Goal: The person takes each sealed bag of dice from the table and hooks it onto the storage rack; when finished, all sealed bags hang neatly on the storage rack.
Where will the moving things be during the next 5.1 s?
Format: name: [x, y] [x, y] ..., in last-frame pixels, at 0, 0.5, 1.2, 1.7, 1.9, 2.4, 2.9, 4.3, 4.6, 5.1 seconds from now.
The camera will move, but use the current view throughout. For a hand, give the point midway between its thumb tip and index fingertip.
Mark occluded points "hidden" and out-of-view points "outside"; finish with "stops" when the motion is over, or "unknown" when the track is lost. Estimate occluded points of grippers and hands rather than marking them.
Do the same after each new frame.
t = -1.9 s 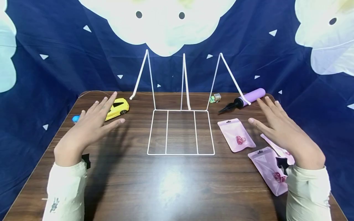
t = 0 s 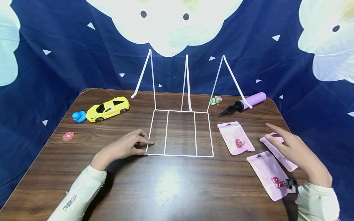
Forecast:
pink sealed bag of red dice: [279, 153] [279, 153] [279, 153] [279, 153] [279, 153] [284, 151] [284, 152] [285, 152] [286, 152] [286, 149]
right hand: [263, 131] [280, 138] [295, 146] [296, 149] [297, 149] [298, 150] [296, 151] [295, 154] [295, 154] [293, 150]

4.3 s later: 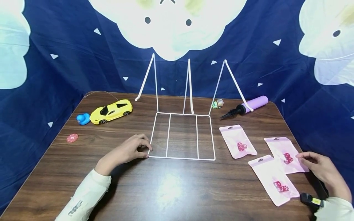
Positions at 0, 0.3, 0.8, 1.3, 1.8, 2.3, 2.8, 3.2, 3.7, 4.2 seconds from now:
pink sealed bag of red dice: [286, 155] [286, 154] [286, 151] [287, 149] [292, 142] [299, 138] [305, 133] [304, 132] [306, 130] [300, 131]
right hand: [297, 158] [298, 158] [296, 154] [298, 151] [305, 145] [314, 142] [320, 139] [319, 138] [318, 137] [311, 138]

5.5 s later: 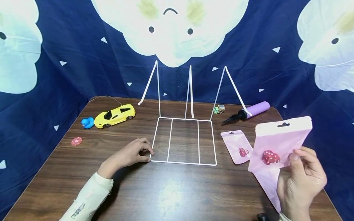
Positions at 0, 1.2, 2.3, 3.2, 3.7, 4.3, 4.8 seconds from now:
pink sealed bag of red dice: [278, 144] [225, 152] [195, 149] [182, 143] [178, 142] [172, 136] [148, 133]
left hand: [148, 159] [147, 158] [147, 159] [142, 155] [114, 140] [92, 135] [94, 136]
right hand: [288, 151] [240, 158] [215, 152] [202, 147] [198, 145] [192, 140] [170, 136]

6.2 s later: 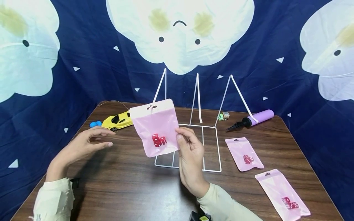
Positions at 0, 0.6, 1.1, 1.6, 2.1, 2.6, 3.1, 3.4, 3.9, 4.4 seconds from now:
pink sealed bag of red dice: [155, 128] [155, 124] [156, 117] stops
left hand: [107, 139] [109, 140] [110, 141] [115, 142] [125, 147] [142, 155] [151, 162] [152, 164] stops
right hand: [172, 132] [173, 130] [181, 131] [180, 129] [181, 130] [189, 132] [203, 138] [213, 139] [230, 146] [246, 154]

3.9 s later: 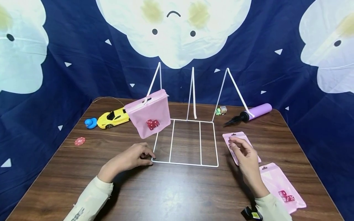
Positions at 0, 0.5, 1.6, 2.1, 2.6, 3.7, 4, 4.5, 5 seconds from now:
right hand: [227, 142] [243, 149] [277, 169] [285, 178] [283, 180] [283, 181] [283, 182] stops

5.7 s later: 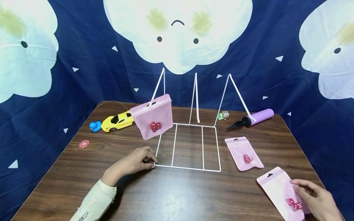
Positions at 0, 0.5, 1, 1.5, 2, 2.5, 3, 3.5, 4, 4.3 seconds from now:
pink sealed bag of red dice: [284, 195] [283, 180] [273, 172] [275, 167] [271, 160] [263, 157] [254, 154] [236, 149] [227, 148] [218, 146]
right hand: [289, 186] [296, 175] [290, 173] [292, 171] [288, 164] [282, 161] [270, 158] [253, 153] [242, 151] [233, 147]

